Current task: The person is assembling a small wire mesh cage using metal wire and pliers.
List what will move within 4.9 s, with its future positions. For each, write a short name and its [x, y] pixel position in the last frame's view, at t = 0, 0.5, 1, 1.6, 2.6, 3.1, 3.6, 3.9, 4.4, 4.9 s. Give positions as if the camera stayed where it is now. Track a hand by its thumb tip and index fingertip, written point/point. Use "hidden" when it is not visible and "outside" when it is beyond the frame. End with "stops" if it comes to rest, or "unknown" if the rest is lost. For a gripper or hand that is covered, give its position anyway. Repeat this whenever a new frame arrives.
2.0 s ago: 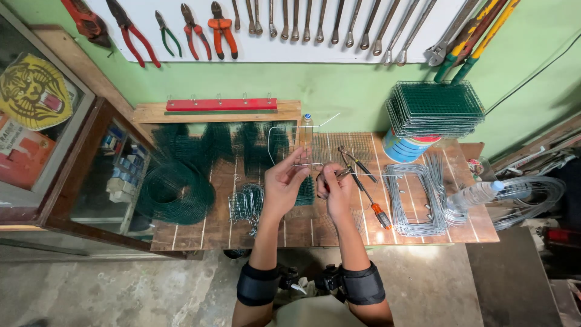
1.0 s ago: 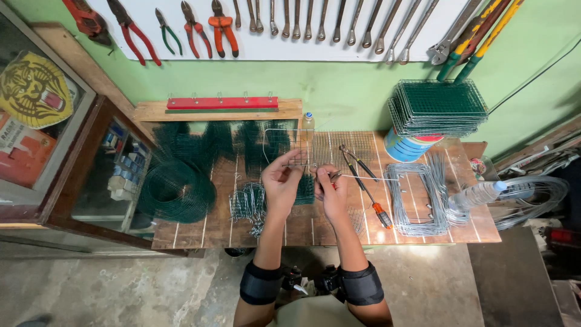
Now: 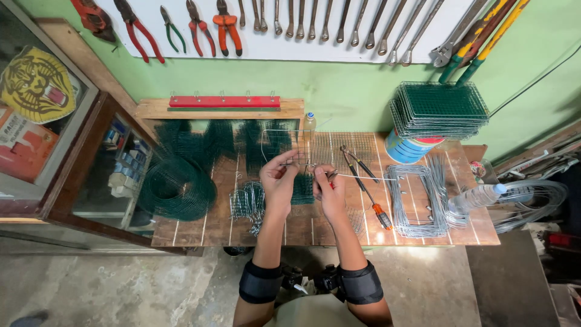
small wire mesh panel with bent wire frame: [287, 149] [291, 147] [293, 145] [286, 148] [280, 151] [290, 150] [291, 165] [294, 164] [307, 150] [305, 146]
small red-handled needle-nose pliers: [330, 180] [334, 176] [337, 176] [331, 178] [325, 183] [337, 177] [338, 175] [342, 172] [358, 155] [363, 189]
left hand: [297, 164]/[296, 150] [303, 166]/[303, 148] [311, 171]/[305, 142] [307, 165]/[302, 150] [300, 166]/[297, 151] [300, 163]/[284, 139] [273, 158]/[286, 133] [277, 149]/[291, 133] [289, 143]/[306, 122] [289, 142]/[300, 118]
right hand: [320, 169]/[312, 173] [324, 168]/[315, 172] [326, 168]/[319, 173] [320, 169]/[313, 174] [313, 173]/[306, 177] [325, 170]/[317, 175] [325, 172]/[319, 180] [330, 170]/[325, 178] [347, 156]/[339, 162] [362, 178]/[356, 180]

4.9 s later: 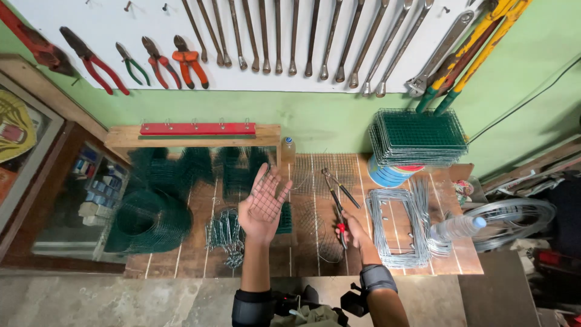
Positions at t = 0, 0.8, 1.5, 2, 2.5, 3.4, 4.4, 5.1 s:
small wire mesh panel with bent wire frame: [269, 195] [281, 205] [295, 223] [298, 227] [297, 227] [298, 228] [295, 232] [294, 234]
small red-handled needle-nose pliers: [341, 227] [346, 247] stops
orange and black screwdriver: [353, 243] [356, 237] [351, 235] [355, 228] [352, 231] stops
left hand: [250, 194]/[266, 165] [284, 197]/[280, 177] [294, 207]/[299, 195] [299, 208]/[302, 196] [301, 210]/[303, 201] [302, 212]/[306, 201] [302, 214]/[308, 207] [301, 216]/[308, 209]
right hand: [344, 211]/[338, 212] [352, 226]/[355, 224] [349, 237]/[351, 229] [362, 228]/[349, 217] [363, 234]/[346, 224] [357, 244]/[345, 225] [366, 239]/[342, 223] [365, 236]/[342, 222]

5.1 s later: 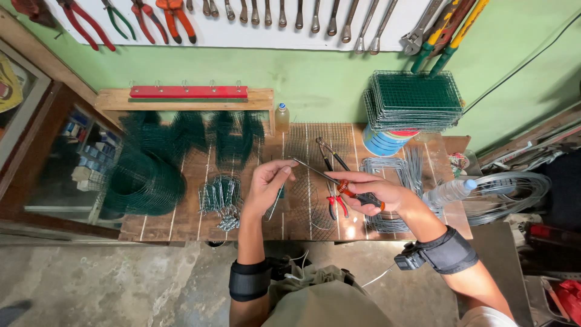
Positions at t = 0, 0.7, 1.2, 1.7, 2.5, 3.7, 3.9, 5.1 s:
small wire mesh panel with bent wire frame: [281, 188] [280, 191] [283, 189] [283, 189] [286, 191] [286, 172] [284, 177] [296, 195]
orange and black screwdriver: [342, 186] [343, 185] [343, 184] [343, 183] [347, 184] [337, 159] [338, 178] [353, 175]
left hand: [288, 170]/[295, 163] [288, 171]/[293, 166] [289, 168]/[293, 164] [291, 167]/[295, 163] [294, 169]/[297, 165] [287, 152]/[292, 143] [289, 154]/[295, 145] [302, 175]/[303, 177]
right hand: [350, 188]/[328, 175] [348, 189]/[329, 173] [341, 194]/[326, 175] [348, 184]/[332, 174] [351, 189]/[331, 173] [332, 172]/[320, 156] [332, 193]/[318, 163] [356, 181]/[334, 171]

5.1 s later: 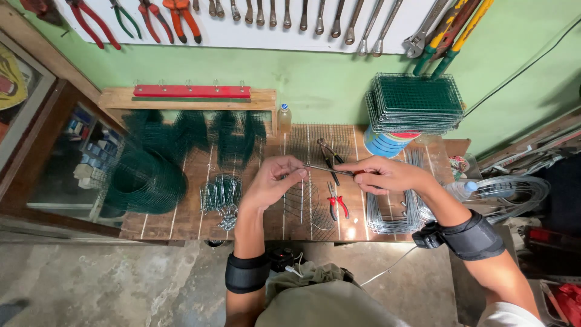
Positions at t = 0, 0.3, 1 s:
orange and black screwdriver: [354, 174] [354, 171] [345, 155]
left hand: [303, 173]/[304, 175] [306, 173]/[308, 173] [299, 161]/[302, 153]
right hand: [357, 180]/[335, 169] [354, 175]/[336, 166] [337, 160]/[324, 152]

